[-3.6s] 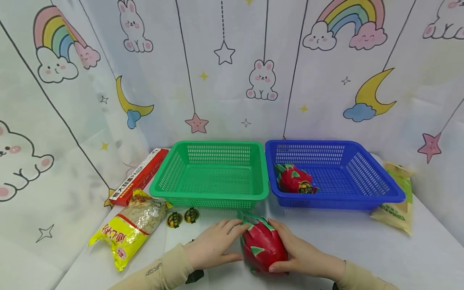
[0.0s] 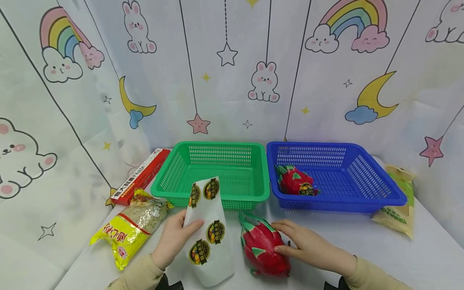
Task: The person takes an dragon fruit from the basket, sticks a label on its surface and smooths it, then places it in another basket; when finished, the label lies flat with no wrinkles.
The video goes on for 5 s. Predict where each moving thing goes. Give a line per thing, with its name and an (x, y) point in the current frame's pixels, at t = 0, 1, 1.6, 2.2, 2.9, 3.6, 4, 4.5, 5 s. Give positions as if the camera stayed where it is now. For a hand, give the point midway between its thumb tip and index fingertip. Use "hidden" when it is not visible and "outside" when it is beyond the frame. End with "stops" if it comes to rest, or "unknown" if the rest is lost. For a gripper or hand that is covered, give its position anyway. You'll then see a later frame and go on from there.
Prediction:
white sticker backing sheet: (206, 230) (229, 231) (228, 226) (224, 221) (226, 223) (226, 222) (222, 224) (220, 229) (214, 238)
round black and gold label: (215, 232) (238, 238) (239, 230) (240, 228) (240, 234) (242, 237) (245, 240) (252, 234) (258, 226)
left hand: (204, 217) (225, 212) (225, 208) (226, 208) (226, 206) (218, 201) (215, 202) (216, 210) (210, 221)
right hand: (273, 239) (243, 236) (239, 226) (239, 225) (244, 230) (250, 236) (253, 241) (262, 235) (268, 227)

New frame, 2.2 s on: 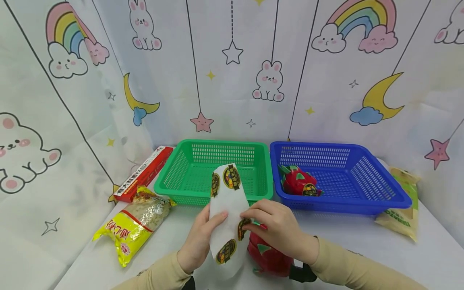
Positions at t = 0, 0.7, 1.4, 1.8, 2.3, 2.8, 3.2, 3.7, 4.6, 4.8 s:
white sticker backing sheet: (230, 221) (232, 223) (231, 222) (227, 224) (225, 229) (218, 237) (213, 246) (200, 250) (191, 246) (191, 245)
round black and gold label: (244, 228) (244, 234) (246, 237) (249, 240) (257, 234) (262, 226) (264, 225) (267, 223) (271, 224) (273, 224)
left hand: (230, 207) (230, 205) (222, 200) (219, 201) (219, 209) (214, 220) (208, 233) (195, 240) (182, 229) (181, 228)
right hand: (243, 225) (247, 230) (255, 236) (258, 241) (266, 235) (272, 227) (274, 226) (276, 224) (281, 226) (282, 226)

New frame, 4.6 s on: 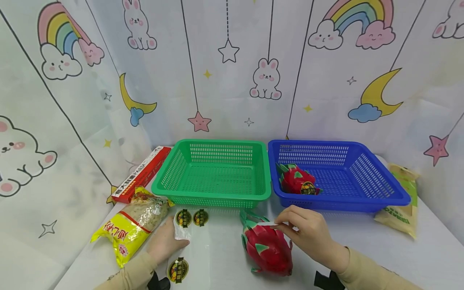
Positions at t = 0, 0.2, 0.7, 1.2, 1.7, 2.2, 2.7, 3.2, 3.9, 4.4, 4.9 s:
red dragon fruit: (268, 246) (268, 246) (268, 246) (268, 246) (268, 246) (271, 247) (270, 247) (269, 245) (270, 243) (264, 241) (257, 241)
round black and gold label: (268, 224) (270, 224) (273, 227) (274, 228) (273, 226) (274, 225) (275, 227) (276, 239) (279, 253) (275, 247) (268, 251)
left hand: (180, 229) (179, 228) (176, 230) (187, 230) (244, 241) (269, 246) (267, 247) (264, 243) (262, 243) (255, 242) (251, 242)
right hand: (278, 225) (279, 226) (282, 228) (283, 230) (281, 229) (283, 229) (282, 229) (282, 236) (287, 250) (281, 245) (270, 232)

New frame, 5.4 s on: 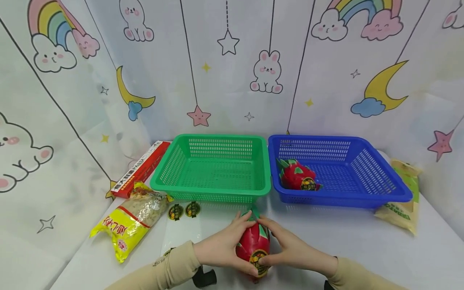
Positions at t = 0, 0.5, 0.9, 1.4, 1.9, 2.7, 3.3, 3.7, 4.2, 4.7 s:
left hand: (258, 244) (260, 244) (258, 237) (258, 229) (258, 247) (258, 249) (258, 250) (257, 251) (257, 248) (256, 246)

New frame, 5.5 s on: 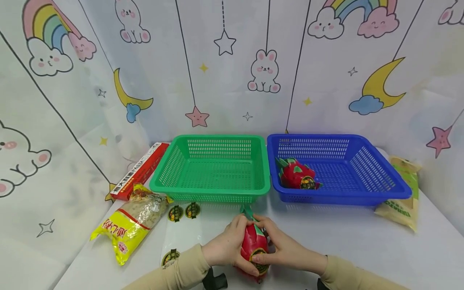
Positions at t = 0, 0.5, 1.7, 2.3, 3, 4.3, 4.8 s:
round black and gold label: (259, 261) (257, 260) (254, 261) (256, 262) (254, 261) (280, 243) hidden
left hand: (257, 252) (259, 246) (260, 248) (261, 243) (261, 251) (253, 248) (252, 247)

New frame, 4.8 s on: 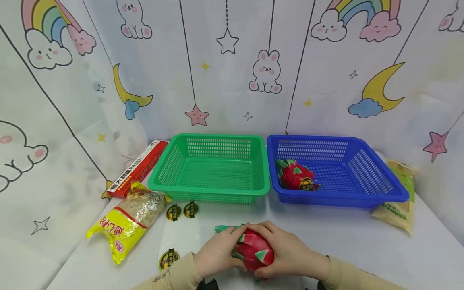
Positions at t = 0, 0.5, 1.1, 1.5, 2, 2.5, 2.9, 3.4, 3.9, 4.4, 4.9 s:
red dragon fruit: (254, 251) (259, 248) (281, 234) (301, 209) (318, 184) (330, 171) (333, 166) (334, 164) stops
left hand: (251, 248) (244, 237) (239, 215) (245, 218) (273, 219) (288, 215) (296, 204) (290, 195) stops
right hand: (250, 250) (257, 255) (276, 239) (299, 211) (317, 183) (329, 166) (332, 160) (333, 158) (331, 156) (329, 156) (326, 154)

